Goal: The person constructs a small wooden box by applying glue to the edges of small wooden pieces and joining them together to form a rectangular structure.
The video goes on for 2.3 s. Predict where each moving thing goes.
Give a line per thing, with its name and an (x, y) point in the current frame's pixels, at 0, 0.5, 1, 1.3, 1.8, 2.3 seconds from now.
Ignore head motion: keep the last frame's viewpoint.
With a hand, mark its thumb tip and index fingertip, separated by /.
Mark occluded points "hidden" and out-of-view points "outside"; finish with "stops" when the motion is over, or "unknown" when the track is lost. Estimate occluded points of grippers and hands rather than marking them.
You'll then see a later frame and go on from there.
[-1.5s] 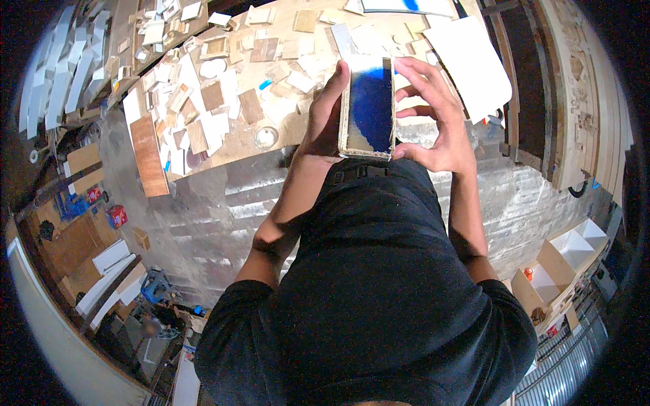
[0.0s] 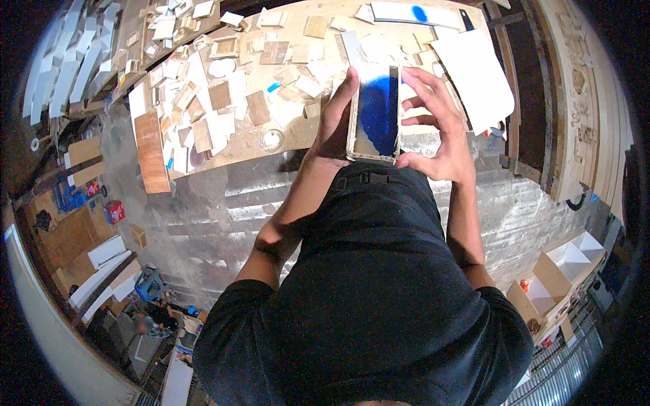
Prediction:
small wooden box with blue-painted interior: (375, 114) (374, 113) (373, 109) (367, 105) (357, 97) (369, 82)
left hand: (349, 66)/(384, 72) (334, 69)/(383, 72) (339, 65)/(387, 63) (335, 69)/(382, 65) (331, 71)/(377, 68) (339, 65)/(385, 57)
right hand: (393, 162)/(405, 74) (393, 161)/(405, 75) (392, 157)/(402, 80) (394, 152)/(401, 93) (389, 151)/(396, 114) (404, 136)/(407, 110)

